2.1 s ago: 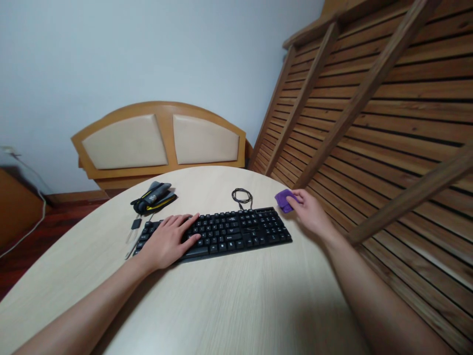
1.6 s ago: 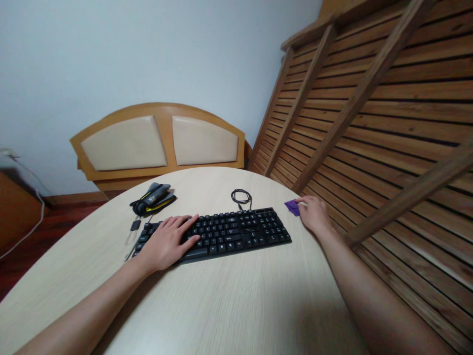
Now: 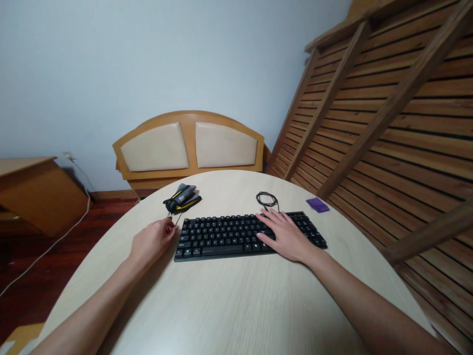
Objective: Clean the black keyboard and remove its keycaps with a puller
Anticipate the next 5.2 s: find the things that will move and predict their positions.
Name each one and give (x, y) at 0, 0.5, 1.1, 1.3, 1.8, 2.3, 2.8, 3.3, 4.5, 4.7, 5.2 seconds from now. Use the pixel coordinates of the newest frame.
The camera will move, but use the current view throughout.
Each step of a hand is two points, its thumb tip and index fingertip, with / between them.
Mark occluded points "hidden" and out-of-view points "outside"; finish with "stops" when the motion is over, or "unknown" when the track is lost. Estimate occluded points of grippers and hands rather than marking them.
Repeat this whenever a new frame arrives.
black keyboard: (251, 236) (252, 230) (254, 229) stops
small white cleaning brush: (175, 223) (178, 224) (187, 214) (194, 212) (199, 221) (201, 222) (201, 224) (200, 224) (180, 226) stops
left hand: (177, 225)/(172, 230) (168, 232)/(163, 239) (170, 228)/(174, 224) (185, 220)/(185, 223) (185, 227)/(195, 223) (186, 226)/(197, 225) (184, 228)/(198, 224) (185, 227)/(195, 225) (173, 226)/(175, 228) stops
right hand: (258, 234)/(256, 215) (261, 234)/(258, 215) (266, 228)/(261, 215) (258, 224)/(258, 216) (252, 230)/(248, 216) (254, 228)/(249, 216) (253, 227)/(249, 216) (253, 227)/(248, 215) (260, 253)/(249, 220) stops

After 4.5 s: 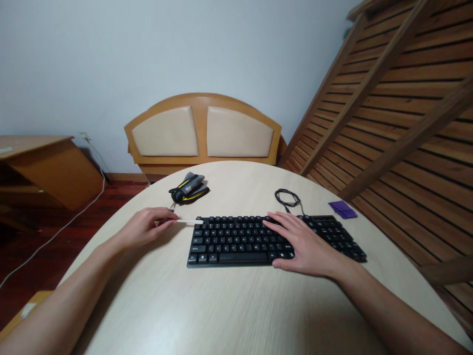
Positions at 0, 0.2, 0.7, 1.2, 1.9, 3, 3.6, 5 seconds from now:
small white cleaning brush: (185, 222) (185, 221) (186, 220) (186, 218) (187, 217) (204, 221) (194, 221) (188, 228)
left hand: (177, 222)/(179, 223) (176, 221)/(179, 224) (176, 221)/(178, 222) (175, 219)/(177, 221) (177, 219)/(179, 219) (191, 223)/(198, 221) (183, 222)/(187, 223) (178, 226)/(180, 230)

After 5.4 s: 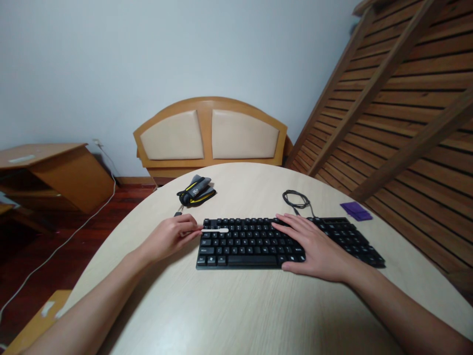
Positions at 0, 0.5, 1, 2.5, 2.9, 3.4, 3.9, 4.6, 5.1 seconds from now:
small white cleaning brush: (209, 231) (221, 231) (210, 230) (196, 230) (198, 230) (199, 230) (201, 229) (203, 229) (205, 229)
left hand: (200, 231)/(203, 234) (201, 235)/(217, 228) (195, 231)/(204, 230) (185, 227)/(190, 229) (188, 228)/(194, 230) (189, 228)/(194, 230) (190, 229)/(195, 230) stops

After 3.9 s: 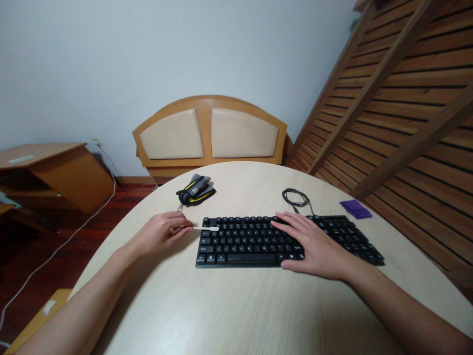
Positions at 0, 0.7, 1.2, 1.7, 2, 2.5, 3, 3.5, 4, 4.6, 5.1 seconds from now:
small white cleaning brush: (200, 228) (202, 228) (204, 228) (207, 229) (211, 229) (215, 230) (215, 229) (217, 229) (210, 222) (210, 225) (212, 227)
left hand: (189, 228)/(195, 229) (187, 230)/(196, 230) (186, 230)/(198, 229) (189, 229)/(203, 229) (193, 230)/(207, 229) (195, 231)/(211, 228) (193, 233)/(210, 228) (194, 232)/(212, 226) (190, 225)/(203, 220) (191, 229)/(205, 225) (191, 231)/(206, 226)

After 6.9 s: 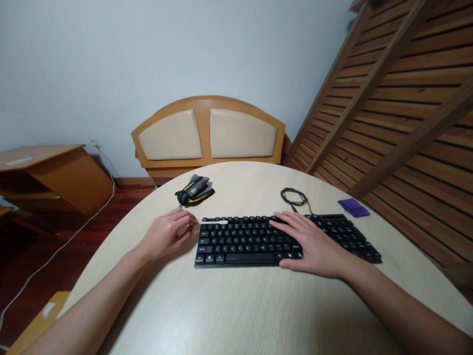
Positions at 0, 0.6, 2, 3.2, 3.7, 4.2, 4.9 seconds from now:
black keyboard: (286, 240) (287, 240) (286, 240) (275, 246) (267, 245) (263, 249) (261, 249)
small white cleaning brush: (208, 223) (189, 221) (203, 222) (209, 225) (210, 225) (220, 228) (234, 230)
left hand: (191, 227)/(197, 228) (176, 219)/(173, 222) (186, 226)/(191, 228) (191, 228)/(198, 229) (194, 228)/(200, 228) (203, 230)/(211, 231) (211, 236)/(227, 232)
right hand: (280, 262)/(269, 223) (280, 262)/(270, 223) (280, 261)/(269, 223) (296, 270)/(281, 220) (286, 270)/(274, 221) (282, 274)/(270, 224) (281, 277)/(269, 225)

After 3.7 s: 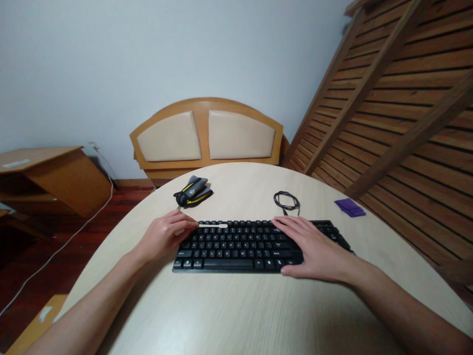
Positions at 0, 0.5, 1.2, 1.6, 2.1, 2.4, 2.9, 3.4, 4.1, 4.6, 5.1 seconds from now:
small white cleaning brush: (208, 226) (218, 229) (232, 230) (214, 226) (219, 227) (223, 228) (205, 226) (198, 225) (188, 224) (182, 224) (187, 224)
left hand: (192, 228)/(198, 229) (201, 231)/(209, 231) (209, 237)/(225, 232) (194, 231)/(203, 229) (199, 229)/(210, 228) (202, 232)/(214, 230) (191, 226)/(194, 227) (187, 223)/(187, 225) (178, 222)/(175, 223) (173, 221)/(169, 223) (178, 224)/(175, 226)

